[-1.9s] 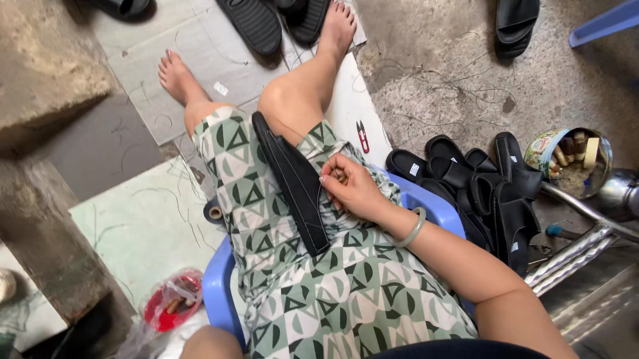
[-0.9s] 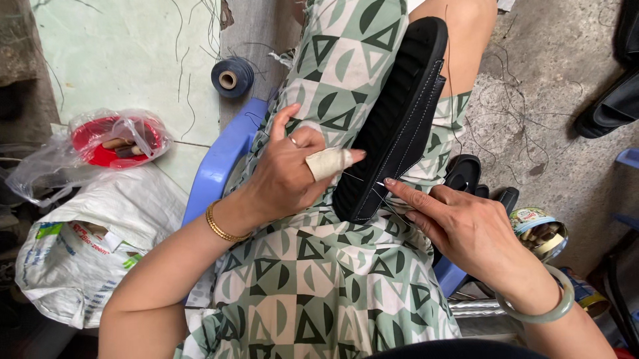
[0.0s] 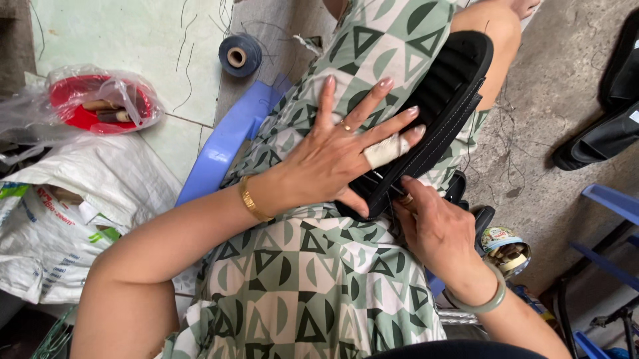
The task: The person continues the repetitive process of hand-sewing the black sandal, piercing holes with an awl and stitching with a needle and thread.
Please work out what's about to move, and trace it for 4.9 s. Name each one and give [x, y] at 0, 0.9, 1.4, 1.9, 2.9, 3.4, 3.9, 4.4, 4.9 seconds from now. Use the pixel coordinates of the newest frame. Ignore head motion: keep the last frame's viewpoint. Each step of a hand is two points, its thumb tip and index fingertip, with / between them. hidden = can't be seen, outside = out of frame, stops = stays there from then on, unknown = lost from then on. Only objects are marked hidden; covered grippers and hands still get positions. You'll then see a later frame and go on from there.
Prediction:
wooden-handled awl: [405, 199] [426, 200] [438, 201] [438, 202] [437, 203] [434, 207] [419, 192] [431, 202] [442, 211]
dark sewing thread: hidden [363, 176] [368, 176] [364, 164] hidden hidden [384, 170] [371, 170] [369, 167]
left hand: [364, 222]/[421, 137] [360, 192]/[353, 170] [346, 171]/[326, 175] [276, 86]/[281, 93] [362, 204]/[406, 118] [366, 224]/[429, 130] [370, 199]/[348, 202] [357, 179]/[368, 152] [332, 152]/[315, 155]
right hand: [398, 210]/[412, 185] [471, 252]/[468, 224] [410, 217]/[406, 212] unknown

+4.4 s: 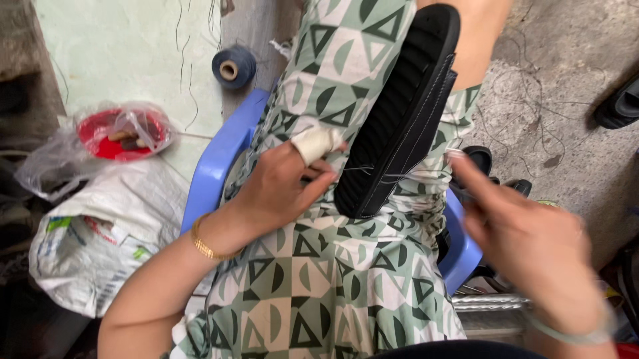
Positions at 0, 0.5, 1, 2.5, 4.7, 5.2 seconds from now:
wooden-handled awl: [425, 193] [439, 202] hidden [440, 188] hidden [499, 213]
dark sewing thread: [357, 169] [356, 166] [356, 163] [364, 162] [361, 156] [371, 152]
left hand: [338, 181]/[342, 153] [308, 158]/[292, 163] [223, 99]/[234, 94] [361, 214]/[408, 113] [245, 98]/[256, 97] outside/[182, 1]
right hand: [472, 213]/[458, 163] [421, 199]/[418, 194] [574, 172]/[572, 154] [443, 204]/[401, 172] [563, 183]/[579, 155] [543, 187]/[523, 219]

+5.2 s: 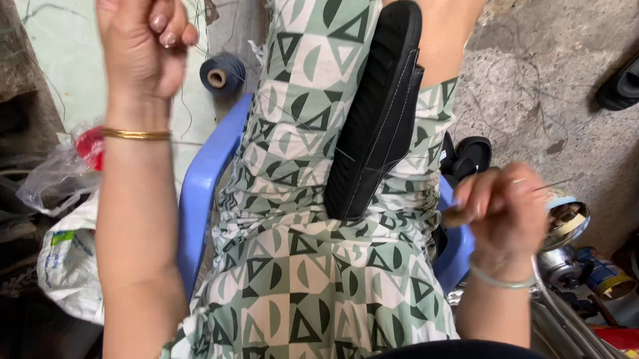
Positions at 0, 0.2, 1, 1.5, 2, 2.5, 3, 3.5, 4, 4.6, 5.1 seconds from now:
black slide sandal: [377, 112] [377, 112] [383, 110] [379, 110] [379, 110] [379, 110] [395, 124] [392, 129] [392, 129] [390, 124] [392, 122]
wooden-handled awl: [473, 211] [457, 201] [413, 174] [395, 174] [438, 187] [436, 187] [443, 196] [450, 205] [462, 189] [429, 195] [429, 200]
dark sewing thread: [343, 155] [344, 155] [348, 152] [343, 165] [345, 159] [344, 161] [375, 191] [384, 187] [360, 159] [350, 165] [350, 165]
left hand: outside/[145, 14] [173, 69]/[149, 34] [348, 209]/[385, 105] [328, 198]/[319, 198] [331, 179]/[330, 147] [346, 198]/[310, 120] [376, 217]/[362, 146] [382, 143]/[392, 128] outside [360, 222]/[387, 105] [360, 214]/[396, 106]
right hand: [515, 183]/[498, 217] [481, 184]/[482, 164] [430, 189]/[390, 158] [392, 183]/[399, 149] [436, 198]/[423, 149] [417, 183]/[423, 176] [437, 283]/[448, 296] [425, 204]/[434, 172] [429, 195]/[440, 185] [415, 210]/[398, 177] [396, 201]/[396, 171]

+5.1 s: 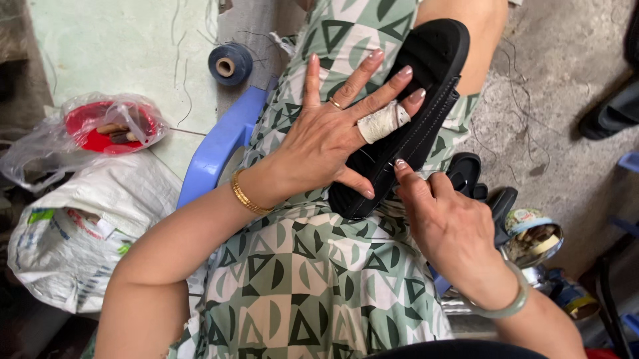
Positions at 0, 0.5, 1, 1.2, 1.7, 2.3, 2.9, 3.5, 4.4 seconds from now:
black slide sandal: [409, 120] [412, 128] [412, 128] [414, 128] [396, 126] [396, 126] [396, 126] [404, 125] [403, 117]
wooden-handled awl: [438, 199] [437, 204] [414, 185] [424, 195] [459, 195] [477, 206] [498, 218] [440, 190] [419, 175]
dark sewing thread: [368, 157] [375, 183] [368, 161] [378, 163] [365, 176] [365, 159] [370, 147] [366, 153] [381, 171]
left hand: [366, 209]/[417, 104] [361, 218]/[351, 203] [350, 177]/[362, 141] [392, 202]/[382, 137] [351, 205]/[316, 209] [266, 106]/[274, 89] outside/[256, 7] [368, 206]/[414, 98] [363, 223]/[365, 208]
right hand: [404, 198]/[406, 169] [433, 244]/[447, 228] [405, 194]/[426, 156] [412, 200]/[413, 158] [430, 202]/[446, 186] unknown

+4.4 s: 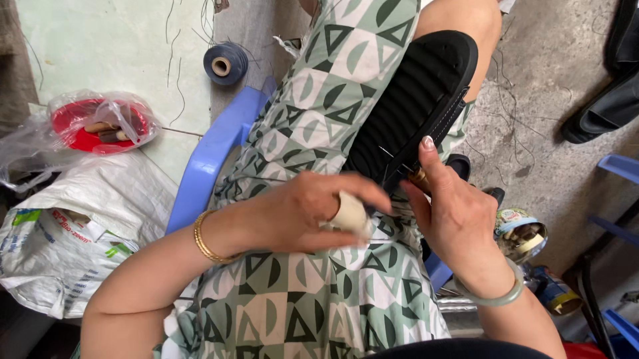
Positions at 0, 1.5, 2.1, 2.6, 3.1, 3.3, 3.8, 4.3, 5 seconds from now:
black slide sandal: [413, 115] [413, 115] [413, 115] [409, 129] [406, 126] [402, 128] [411, 128] stops
wooden-handled awl: [419, 178] hidden [481, 224] [447, 187] [446, 182] [440, 181] [425, 178] [417, 172] [492, 203]
dark sewing thread: [385, 174] [368, 153] [370, 148] [372, 151] [372, 151] [372, 151] [375, 155] [377, 160] [412, 167]
left hand: [368, 224]/[371, 210] [280, 105]/[291, 89] outside/[267, 19] [374, 203]/[412, 91] [371, 199]/[424, 101] [375, 197]/[425, 101] [373, 184]/[387, 170] [372, 160]/[342, 173] [398, 191]/[377, 150]
right hand: [411, 186]/[431, 152] [588, 181]/[610, 161] [511, 199]/[505, 213] [434, 204]/[422, 168] [425, 199]/[416, 162] [407, 191]/[414, 162] [420, 187]/[431, 146] [417, 185]/[426, 148] [491, 216]/[483, 163]

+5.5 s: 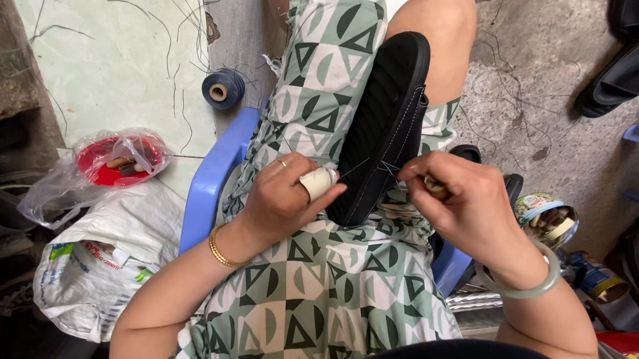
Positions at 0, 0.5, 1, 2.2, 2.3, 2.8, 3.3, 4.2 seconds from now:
wooden-handled awl: [435, 185] [441, 181] [446, 178] [433, 174] [432, 174] [406, 162] [416, 169] hidden
dark sewing thread: [354, 168] [350, 149] [353, 140] [356, 147] [356, 147] [356, 147] [364, 164] [364, 163]
left hand: [347, 191]/[319, 190] [247, 108]/[262, 99] outside/[263, 18] [370, 192]/[389, 88] [370, 191]/[390, 88] [368, 189]/[395, 87] [345, 227]/[348, 214] [368, 203]/[317, 210]
right hand: [410, 186]/[411, 182] [535, 157]/[564, 131] [417, 188]/[424, 169] [419, 195]/[401, 157] [420, 196]/[402, 157] [395, 180]/[407, 125] [408, 180]/[421, 139] [466, 193]/[451, 191]

